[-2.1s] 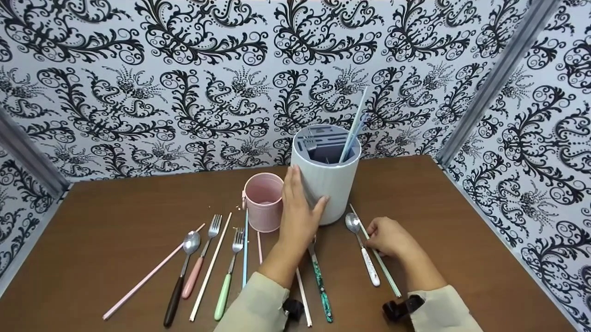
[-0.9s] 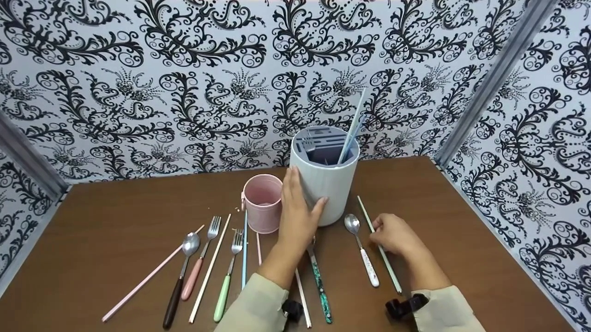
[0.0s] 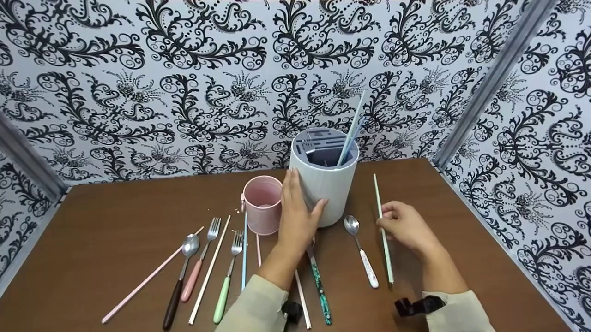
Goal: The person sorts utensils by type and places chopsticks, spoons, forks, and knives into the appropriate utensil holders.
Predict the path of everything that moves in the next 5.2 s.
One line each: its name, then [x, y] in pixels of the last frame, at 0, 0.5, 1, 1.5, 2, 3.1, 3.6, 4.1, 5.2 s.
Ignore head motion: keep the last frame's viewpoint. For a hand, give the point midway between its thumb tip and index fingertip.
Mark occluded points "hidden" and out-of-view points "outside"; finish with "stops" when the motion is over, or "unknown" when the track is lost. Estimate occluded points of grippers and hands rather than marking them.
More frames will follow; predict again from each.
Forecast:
pale green chopstick: [382, 228] [385, 211] [388, 181] [395, 143] [401, 123] [374, 129] [364, 134] [358, 136] [347, 142]
right hand: [380, 220] [384, 203] [386, 175] [392, 142] [401, 121] [369, 135] [362, 138] [356, 142] [359, 144]

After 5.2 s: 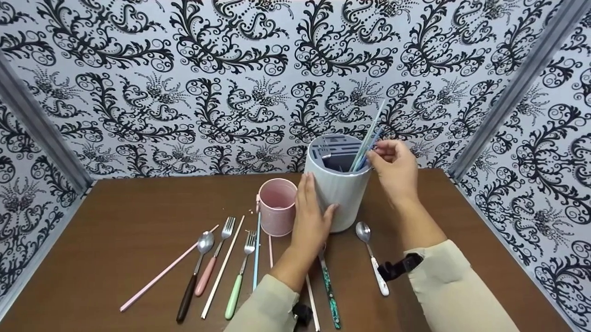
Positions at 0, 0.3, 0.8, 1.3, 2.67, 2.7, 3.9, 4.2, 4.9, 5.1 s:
left hand: [325, 191] [323, 191] [326, 197] [306, 198] [274, 202] stops
right hand: [374, 151] [375, 155] [373, 166] [373, 190] [372, 219] [371, 220] [372, 259] [373, 261] stops

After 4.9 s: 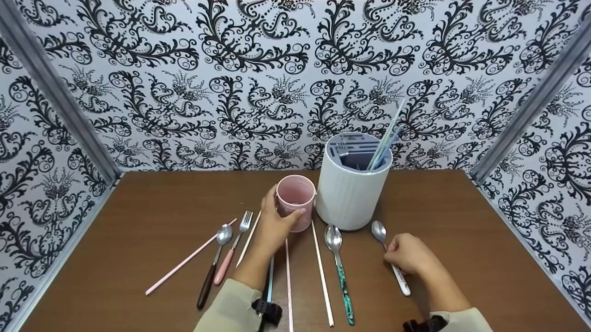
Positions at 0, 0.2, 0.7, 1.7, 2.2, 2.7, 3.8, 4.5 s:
white-handled spoon: [392, 258] [390, 256] [388, 251] [392, 231] [390, 220] [373, 212] [334, 180] [321, 183]
right hand: [393, 261] [392, 261] [388, 251] [391, 233] [390, 222] [374, 214] [334, 184] [323, 184]

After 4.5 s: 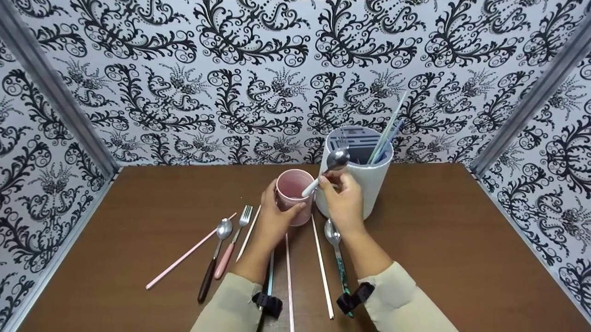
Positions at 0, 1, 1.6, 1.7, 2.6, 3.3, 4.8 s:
white-handled spoon: [321, 178] [304, 197] stops
right hand: [324, 179] [311, 196] [308, 200] [309, 202] [326, 217] [337, 227] [339, 265]

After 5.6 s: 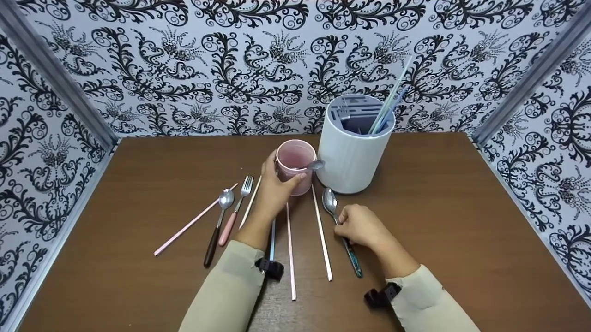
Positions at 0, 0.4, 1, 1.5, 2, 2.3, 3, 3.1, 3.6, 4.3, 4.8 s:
spoon with teal patterned handle: [342, 232] [343, 230] [344, 222] [345, 207] [348, 179] [342, 158] [325, 140] [321, 141] [309, 155] [298, 160] [283, 169]
right hand: [342, 230] [342, 228] [343, 220] [344, 208] [348, 181] [345, 158] [327, 139] [323, 140] [310, 152] [299, 162] [292, 167]

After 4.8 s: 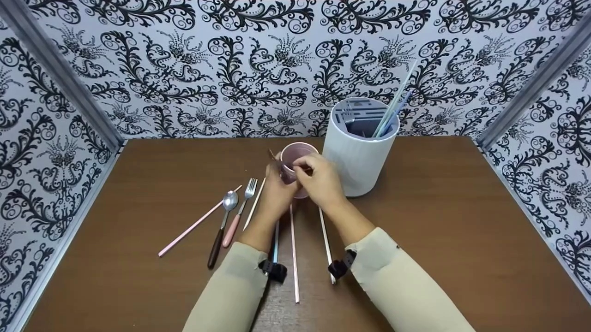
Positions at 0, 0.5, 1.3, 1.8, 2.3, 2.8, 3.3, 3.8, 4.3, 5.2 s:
right hand: [296, 169] [297, 169] [316, 169] [334, 182] [335, 196] [332, 204] [325, 218] [323, 225] [322, 232] [331, 235]

